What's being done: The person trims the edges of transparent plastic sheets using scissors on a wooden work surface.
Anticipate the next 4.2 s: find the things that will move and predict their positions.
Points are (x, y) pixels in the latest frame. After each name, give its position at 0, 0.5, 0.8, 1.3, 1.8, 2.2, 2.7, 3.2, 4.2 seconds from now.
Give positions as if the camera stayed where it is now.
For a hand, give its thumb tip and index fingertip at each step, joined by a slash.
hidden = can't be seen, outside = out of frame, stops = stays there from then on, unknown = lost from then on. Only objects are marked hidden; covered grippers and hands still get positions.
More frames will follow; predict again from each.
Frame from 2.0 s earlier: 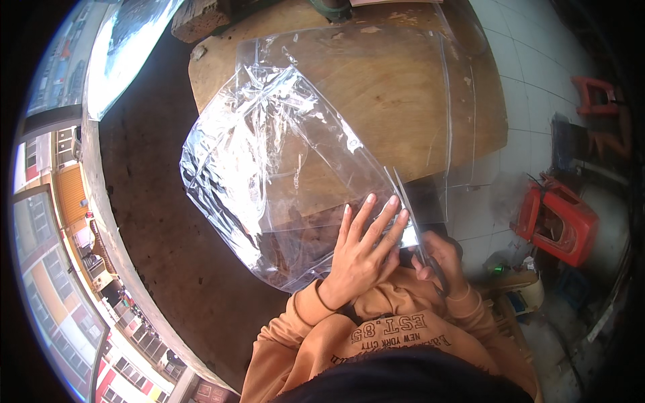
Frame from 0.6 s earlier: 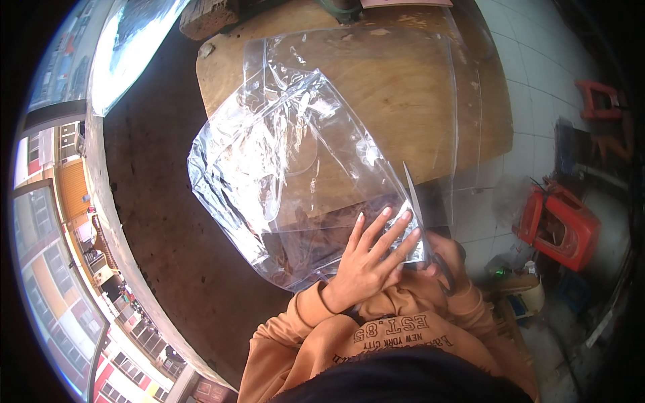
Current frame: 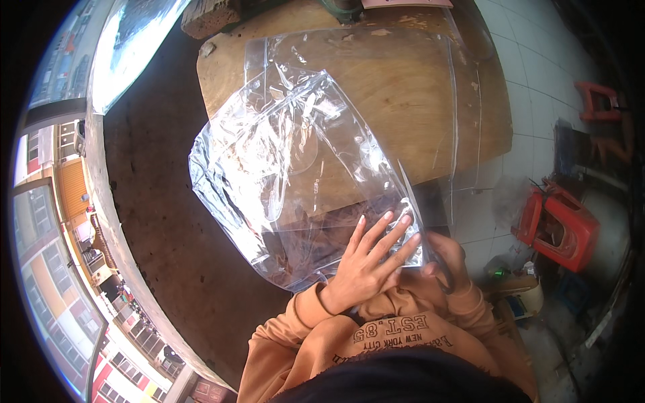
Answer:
black-handled scissors: (420, 230) (488, 201) (439, 130) stops
left hand: (392, 267)/(416, 238) (391, 251)/(395, 216) (382, 245)/(381, 241) (372, 278)/(367, 276) (378, 291)/(365, 293) (378, 313)/(366, 312) (391, 293)/(384, 285) (404, 244)/(398, 201) (367, 179)/(372, 175)
right hand: (423, 274)/(411, 238) (471, 245)/(492, 200) (449, 170)/(463, 139) (406, 261)/(397, 259) (395, 266)/(395, 258) (488, 93)/(494, 93) (423, 245)/(431, 223) (406, 217)/(411, 210) (501, 154)/(505, 148)

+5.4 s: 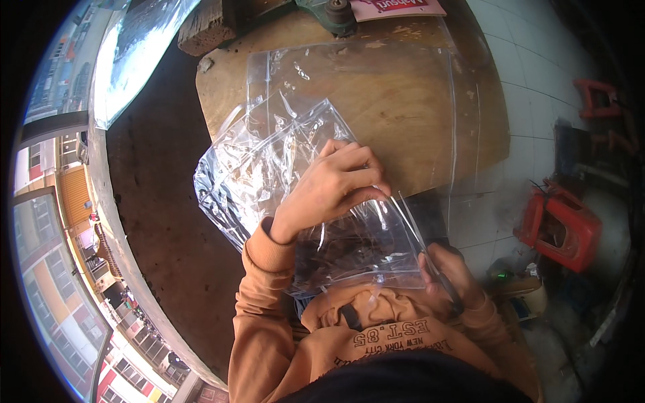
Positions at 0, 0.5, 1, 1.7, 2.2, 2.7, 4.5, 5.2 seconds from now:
black-handled scissors: (424, 250) (414, 243) (414, 242) (413, 239) (412, 237) (418, 238) (432, 137) (432, 137)
clear plastic bag: (307, 201) (307, 203) (307, 202) (307, 201) (307, 201) (308, 202) (302, 194) (304, 189)
thin clear plastic strip: hidden hidden hidden hidden hidden hidden (378, 180) (448, 30)
left hand: (381, 201)/(382, 190) (383, 195)/(382, 172) (384, 195)/(382, 167) (385, 197)/(378, 150) (385, 198)/(376, 148) (386, 196)/(373, 142) (388, 235)/(373, 176) (387, 232)/(399, 194)
right hand: (421, 293)/(421, 268) (407, 284)/(412, 256) (410, 280)/(409, 254) (403, 281)/(408, 250) (404, 275)/(408, 247) (416, 275)/(419, 247) (391, 180)/(390, 175) outside

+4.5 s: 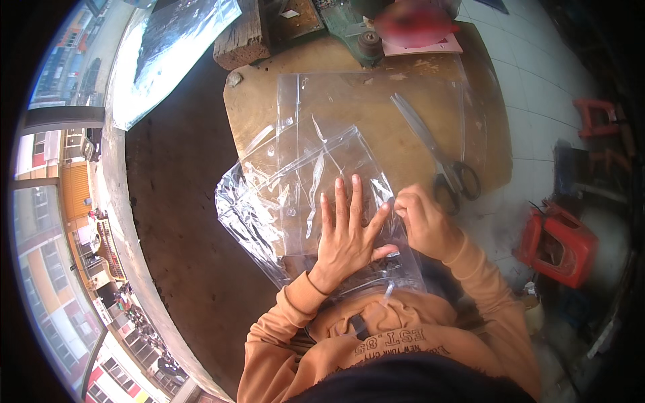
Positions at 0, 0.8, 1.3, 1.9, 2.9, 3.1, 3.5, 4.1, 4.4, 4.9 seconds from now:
clear plastic bag: (317, 212) (320, 206) (320, 206) (321, 212) (328, 211) (324, 210) (320, 214) (310, 209) (308, 210) (339, 193)
thin clear plastic strip: (393, 201) (467, 72) hidden hidden hidden hidden hidden hidden hidden hidden
left hand: (398, 253)/(389, 197) (396, 250)/(409, 214) unknown
right hand: (404, 202)/(405, 198) (534, 23)/(534, 18) unknown

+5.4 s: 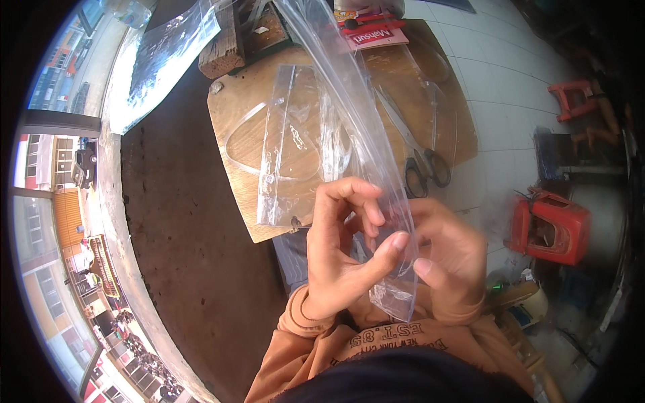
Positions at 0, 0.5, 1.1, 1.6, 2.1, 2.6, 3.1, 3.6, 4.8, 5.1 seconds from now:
black-handled scissors: (413, 146) (413, 146) (413, 146) (413, 146) (413, 146) (413, 146) (413, 146) (404, 157) (451, 164) (418, 116)
clear plastic bag: (363, 151) (359, 156) (368, 170) (378, 170) (362, 147) (311, 147) (168, 215) (147, 259) hidden hidden
flat stack of clear plastic bags: (348, 146) (348, 146) (348, 146) (348, 146) (348, 146) (348, 146) (348, 146) (348, 146) (348, 160) (319, 157)
left hand: (405, 242)/(365, 187) (408, 241)/(370, 188) (364, 250)/(362, 233) (345, 242)/(341, 241) (344, 244)/(337, 247) (305, 245)/(304, 244) (175, 306)/(171, 293) (158, 319)/(150, 314) (261, 183)/(249, 162) (251, 199)/(227, 179)
right hand: (411, 267)/(408, 253) (410, 253)/(407, 248) (431, 226)/(421, 230) (444, 208)/(433, 214) (434, 201)/(428, 211) (413, 214)/(403, 209) (377, 190)/(404, 141) (412, 189)/(422, 157) (439, 175)/(448, 154) (421, 134)/(426, 106)

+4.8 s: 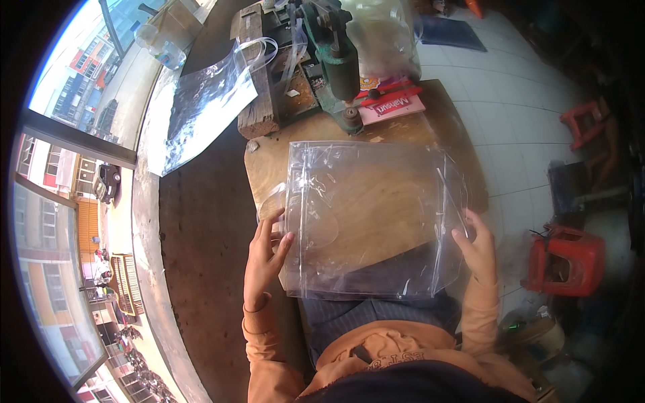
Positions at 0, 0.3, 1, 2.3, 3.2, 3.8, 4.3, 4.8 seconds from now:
black-handled scissors: (464, 220) (433, 178) (386, 212) stops
flat stack of clear plastic bags: (371, 220) (345, 218) stops
clear plastic bag: (207, 109) (207, 109) (205, 104) (219, 99) (217, 145) (404, 250) (407, 240) (447, 265)
left hand: (292, 237)/(281, 217) (282, 250)/(261, 231) (190, 152)/(193, 135) (197, 166)/(198, 157) (101, 232)/(99, 225) (426, 355)/(418, 313) (442, 347)/(421, 319) (422, 302)/(409, 285)
right hand: (452, 231)/(461, 210) (436, 194)/(441, 168) (374, 235)/(387, 193) (374, 229)/(385, 193) (377, 231)/(394, 190) (446, 340)/(420, 266) (448, 311)/(440, 303) (512, 272)/(500, 278)

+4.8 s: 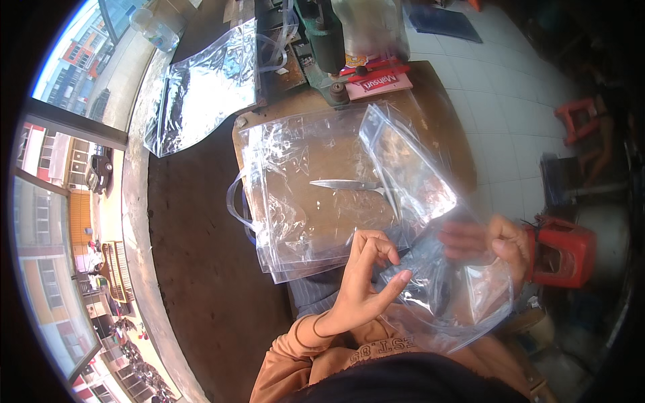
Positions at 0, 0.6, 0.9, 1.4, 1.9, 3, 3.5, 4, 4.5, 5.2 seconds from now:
clear plastic bag: (433, 237) (332, 210) (344, 212) (356, 199) (367, 193) (356, 187) (359, 188) (356, 197) (349, 202) (341, 201)
clear plastic bag: (207, 89) (207, 89) (207, 89) (207, 89) (207, 89) (228, 55) (218, 83) (130, 137) (165, 173) (132, 173)
left hand: (408, 276)/(395, 258) (296, 267)/(298, 241) (349, 261)/(330, 236) (379, 257)/(358, 239) (424, 308)/(390, 243) (227, 100)/(233, 99) (208, 89)/(204, 93) (51, 141)/(48, 139) (120, 182)/(111, 184) (123, 153)/(117, 145)
right hand: (501, 245)/(489, 252) (469, 195)/(465, 193) (367, 322)/(373, 270) (386, 252)/(380, 254) (407, 212)/(397, 226) (401, 216)/(393, 231) (398, 219)/(393, 232) (393, 222)/(388, 232) (379, 234)/(381, 235) (371, 234)/(372, 237)

